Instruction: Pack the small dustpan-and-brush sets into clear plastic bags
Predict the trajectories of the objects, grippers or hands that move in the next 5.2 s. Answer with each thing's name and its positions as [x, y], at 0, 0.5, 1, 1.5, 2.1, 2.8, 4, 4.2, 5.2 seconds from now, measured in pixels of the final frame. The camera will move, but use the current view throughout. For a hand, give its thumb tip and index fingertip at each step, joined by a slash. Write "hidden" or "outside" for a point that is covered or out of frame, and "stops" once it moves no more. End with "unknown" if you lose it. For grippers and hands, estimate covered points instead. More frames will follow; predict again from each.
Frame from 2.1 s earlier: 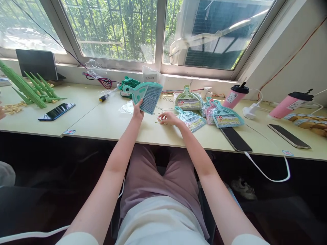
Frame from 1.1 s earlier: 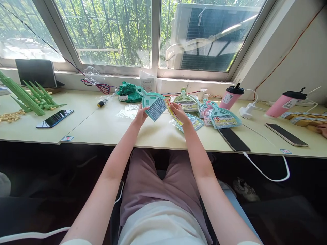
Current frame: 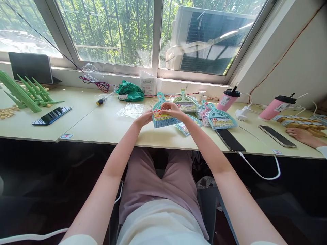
teal dustpan-and-brush set: [164, 113] [163, 113] [161, 107] [161, 107] [160, 105] [163, 107] [157, 115] stops
left hand: [159, 110]/[160, 110] [160, 118]/[162, 110] [156, 114]/[156, 101] [156, 113]/[156, 103] [156, 112]/[155, 100] [147, 102]/[145, 99] unknown
right hand: [157, 112]/[161, 111] [158, 115]/[160, 110] [172, 108]/[175, 105] [173, 109]/[175, 107] [163, 111]/[166, 110] [165, 113]/[168, 111] [162, 118]/[165, 114] stops

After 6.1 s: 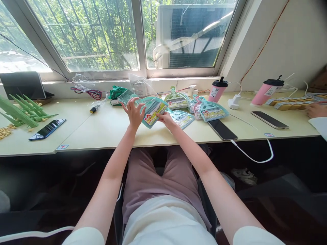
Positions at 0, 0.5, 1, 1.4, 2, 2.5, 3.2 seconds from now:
teal dustpan-and-brush set: [152, 110] [154, 106] [160, 103] [161, 100] [161, 98] [162, 99] [162, 101]
yellow printed label card: [156, 113] [159, 110] [162, 110] [166, 107] [170, 105] [166, 107] [167, 109]
clear plastic bag: [137, 92] [142, 95] [145, 96] [141, 95] [140, 91] [143, 89] [147, 92]
left hand: [147, 106]/[142, 102] [140, 102]/[143, 100] [151, 109]/[153, 109] [154, 111]/[150, 101] [152, 109]/[149, 100] [159, 106]/[144, 95] [160, 114]/[152, 97]
right hand: [154, 114]/[156, 112] [158, 111]/[162, 110] [161, 109]/[165, 107] [164, 108]/[167, 106] [165, 107]/[169, 105] [167, 106]/[169, 105] [170, 105]/[173, 103]

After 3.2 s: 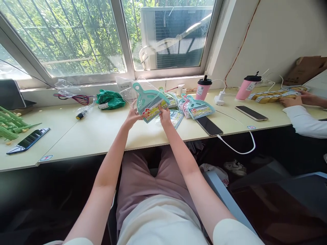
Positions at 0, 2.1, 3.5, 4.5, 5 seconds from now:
teal dustpan-and-brush set: [150, 103] [152, 98] [154, 101] [161, 102] hidden
yellow printed label card: [155, 110] [157, 108] [165, 104] [168, 106] hidden
clear plastic bag: [131, 95] [140, 98] [154, 97] [161, 98] [160, 100]
left hand: [148, 116]/[139, 99] [151, 107]/[137, 95] [166, 103]/[161, 104] [168, 106]/[165, 110] [169, 109]/[171, 104]
right hand: [158, 106]/[161, 104] [161, 103]/[161, 99] [161, 104]/[164, 103] [168, 107]/[169, 105] unknown

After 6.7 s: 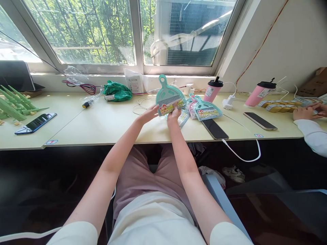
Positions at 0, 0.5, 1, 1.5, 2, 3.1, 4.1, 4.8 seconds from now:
teal dustpan-and-brush set: [169, 98] [171, 100] [163, 98] [161, 98] [161, 97] [161, 98] [162, 100] [147, 99]
yellow printed label card: [171, 107] [173, 109] [167, 107] [165, 105] [165, 104] [165, 106] [165, 107] [148, 106]
clear plastic bag: [169, 97] [171, 100] [164, 98] [162, 98] [161, 97] [162, 99] [162, 101] [146, 99]
left hand: [162, 107]/[165, 104] [169, 106]/[168, 105] [161, 106]/[159, 102] [159, 105]/[156, 104] [160, 108]/[158, 101] [160, 109]/[156, 106] [161, 110]/[159, 107] [145, 109]/[144, 107]
right hand: [175, 104]/[178, 101] [175, 109]/[178, 106] [172, 104]/[171, 100] [164, 106]/[166, 102] [164, 103]/[166, 100] [165, 107]/[167, 102] [166, 108]/[169, 102] [155, 110]/[155, 105]

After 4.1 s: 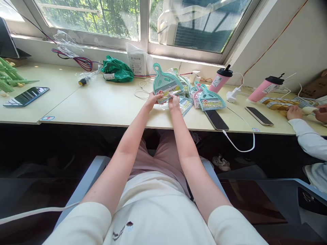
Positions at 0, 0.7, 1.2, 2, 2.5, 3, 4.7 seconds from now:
teal dustpan-and-brush set: [166, 85] [151, 79] [138, 81] [143, 84] [146, 87] [155, 82] [116, 86]
yellow printed label card: [169, 93] [152, 88] [140, 89] [145, 92] [148, 96] [155, 90] [115, 90]
clear plastic bag: [166, 86] [151, 79] [137, 81] [143, 84] [146, 87] [156, 81] [116, 85]
teal dustpan: [184, 105] [184, 105] [184, 105] [184, 105] [184, 105] [184, 105] [167, 99]
small teal brush: [184, 103] [184, 103] [184, 103] [184, 103] [184, 103] [184, 103] [167, 97]
yellow printed label card: [186, 108] [186, 108] [186, 108] [186, 108] [186, 108] [186, 108] [170, 103]
clear plastic bag: [185, 105] [185, 105] [185, 105] [185, 105] [185, 105] [185, 105] [168, 99]
left hand: [165, 96]/[162, 93] [148, 93]/[147, 91] [140, 93]/[140, 91] [146, 98]/[147, 93] [147, 99]/[148, 95] [151, 93]/[148, 90] [162, 88]/[162, 93]
right hand: [170, 94]/[173, 88] [158, 95]/[159, 90] [166, 92]/[157, 92] [163, 84]/[166, 88] [160, 89]/[160, 91] unknown

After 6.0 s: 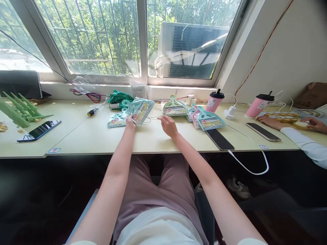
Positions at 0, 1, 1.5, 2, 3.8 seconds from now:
teal dustpan: [139, 110] [156, 112] [155, 117] [169, 104] [157, 118]
small teal brush: [139, 109] [156, 111] [155, 117] [169, 104] [172, 114]
yellow printed label card: [144, 112] [159, 117] [161, 120] [174, 110] [197, 136]
clear plastic bag: [140, 110] [153, 109] [137, 107] hidden [129, 116]
left hand: [133, 112]/[133, 110] [146, 110]/[149, 110] [123, 110]/[130, 108] unknown
right hand: [162, 121]/[156, 121] [163, 118]/[166, 119] [162, 120]/[166, 118] [173, 113]/[177, 115] [171, 105]/[167, 114]

